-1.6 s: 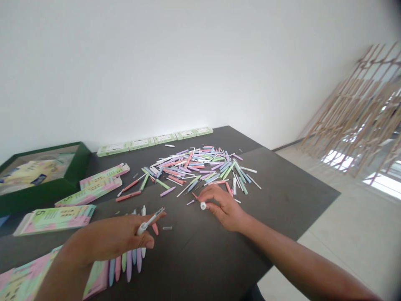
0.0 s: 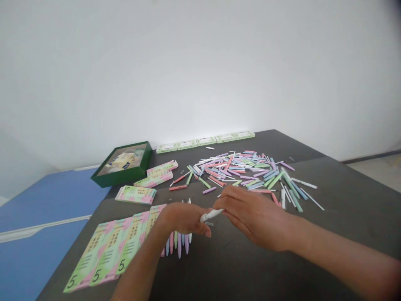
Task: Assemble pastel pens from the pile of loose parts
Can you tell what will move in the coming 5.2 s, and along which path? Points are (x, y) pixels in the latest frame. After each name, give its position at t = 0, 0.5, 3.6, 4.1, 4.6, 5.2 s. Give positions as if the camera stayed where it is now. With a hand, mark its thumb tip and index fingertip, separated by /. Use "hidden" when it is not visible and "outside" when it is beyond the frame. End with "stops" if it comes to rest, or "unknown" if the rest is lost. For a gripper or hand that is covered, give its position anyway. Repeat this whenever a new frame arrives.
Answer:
white pen front barrel: (206, 217) (207, 218) (210, 211) (237, 214) (241, 218) (241, 215)
white pen rear barrel: (217, 212) (218, 211) (227, 211) (232, 194) (247, 192) (252, 191)
left hand: (209, 237)/(206, 232) (211, 238)/(205, 232) (203, 219)/(206, 204) (210, 227)/(214, 206) (211, 231)/(218, 214) (211, 233)/(218, 219)
right hand: (228, 215)/(219, 216) (224, 215)/(217, 215) (232, 215)/(228, 215) (231, 204)/(228, 202) (248, 182)/(249, 199) (253, 179)/(253, 196)

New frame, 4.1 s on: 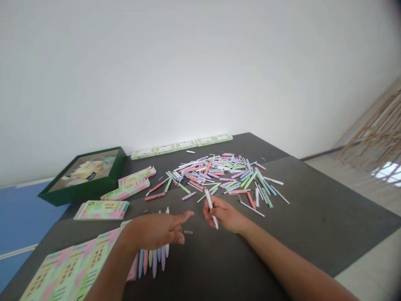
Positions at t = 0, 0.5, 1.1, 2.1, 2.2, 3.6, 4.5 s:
white pen front barrel: (214, 220) (219, 223) (219, 219) (221, 205) (220, 205) (196, 226) (194, 216)
white pen rear barrel: (209, 199) (224, 195) (229, 193) (222, 195) (222, 194) (201, 204) (208, 207)
left hand: (186, 238)/(192, 213) (188, 242)/(196, 221) (188, 244)/(196, 227) (193, 246)/(201, 230) (193, 246)/(200, 230) (209, 231)/(208, 213) (196, 234)/(200, 211)
right hand: (208, 210)/(205, 208) (224, 185)/(226, 202) (229, 182)/(230, 199) (222, 186)/(220, 192) (222, 187)/(221, 192) (194, 228)/(193, 222) (215, 202)/(216, 213)

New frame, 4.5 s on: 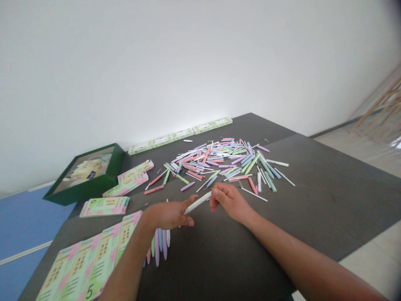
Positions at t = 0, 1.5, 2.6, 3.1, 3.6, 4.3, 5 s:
white pen rear barrel: (205, 197) (209, 201) (211, 196) (222, 181) (226, 184) (224, 186) (234, 170)
thin white ink refill: hidden hidden (200, 202) (207, 190) (199, 215) stops
left hand: (194, 224)/(199, 201) (192, 227)/(201, 206) (188, 225)/(198, 204) (185, 224)/(189, 214) (188, 225)/(193, 210) (190, 226)/(193, 208) (186, 225)/(192, 208)
right hand: (210, 192)/(213, 204) (214, 197)/(214, 202) (217, 191)/(220, 197) (228, 177)/(231, 185) (229, 183)/(228, 185) (226, 189)/(223, 189) (233, 166)/(234, 174)

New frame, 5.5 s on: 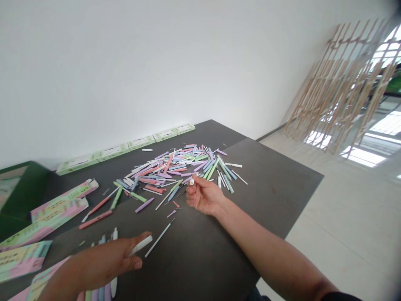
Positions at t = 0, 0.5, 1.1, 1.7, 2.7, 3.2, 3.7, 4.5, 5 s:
white pen front barrel: (142, 244) (141, 245) (141, 246) (142, 247) (144, 249) (146, 247) (148, 245) (158, 212) (169, 205)
white pen rear barrel: (192, 181) (192, 182) (193, 181) (194, 181) (177, 199) (177, 205) (178, 211) (178, 211) hidden
right hand: (192, 176)/(193, 185) (193, 176)/(193, 185) (192, 176)/(193, 185) (192, 176)/(193, 185) (178, 203)/(169, 199) (187, 207)/(187, 196) (145, 247)/(147, 241) (164, 214)/(158, 212) (168, 207)/(164, 209)

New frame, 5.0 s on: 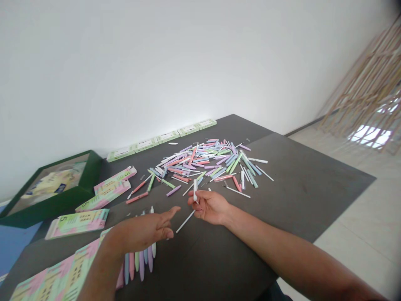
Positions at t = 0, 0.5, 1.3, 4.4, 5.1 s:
white pen front barrel: (195, 191) (199, 193) (206, 186) hidden (175, 209)
small pen spring: hidden hidden hidden (198, 187) (191, 198)
left hand: (176, 231)/(179, 208) (176, 233)/(179, 214) (173, 238)/(179, 219) unknown
right hand: (195, 193)/(191, 194) (199, 188)/(196, 193) (206, 181)/(205, 185) (207, 190)/(204, 178) (193, 198)/(192, 196)

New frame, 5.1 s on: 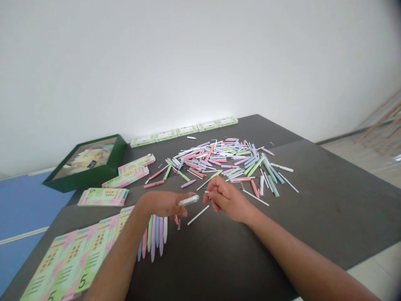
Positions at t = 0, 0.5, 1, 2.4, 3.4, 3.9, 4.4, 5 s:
white pen front barrel: (189, 201) (192, 202) (193, 205) (193, 210) (199, 205) (198, 193) (194, 189) (195, 197)
left hand: (187, 215)/(196, 194) (188, 218)/(197, 207) (189, 219)/(197, 208) unknown
right hand: (209, 193)/(209, 191) (206, 199)/(205, 200) (206, 202)/(204, 204) (203, 208)/(197, 209) (206, 203)/(204, 205) (208, 187)/(205, 187) (197, 229)/(193, 230) (188, 268)/(182, 257)

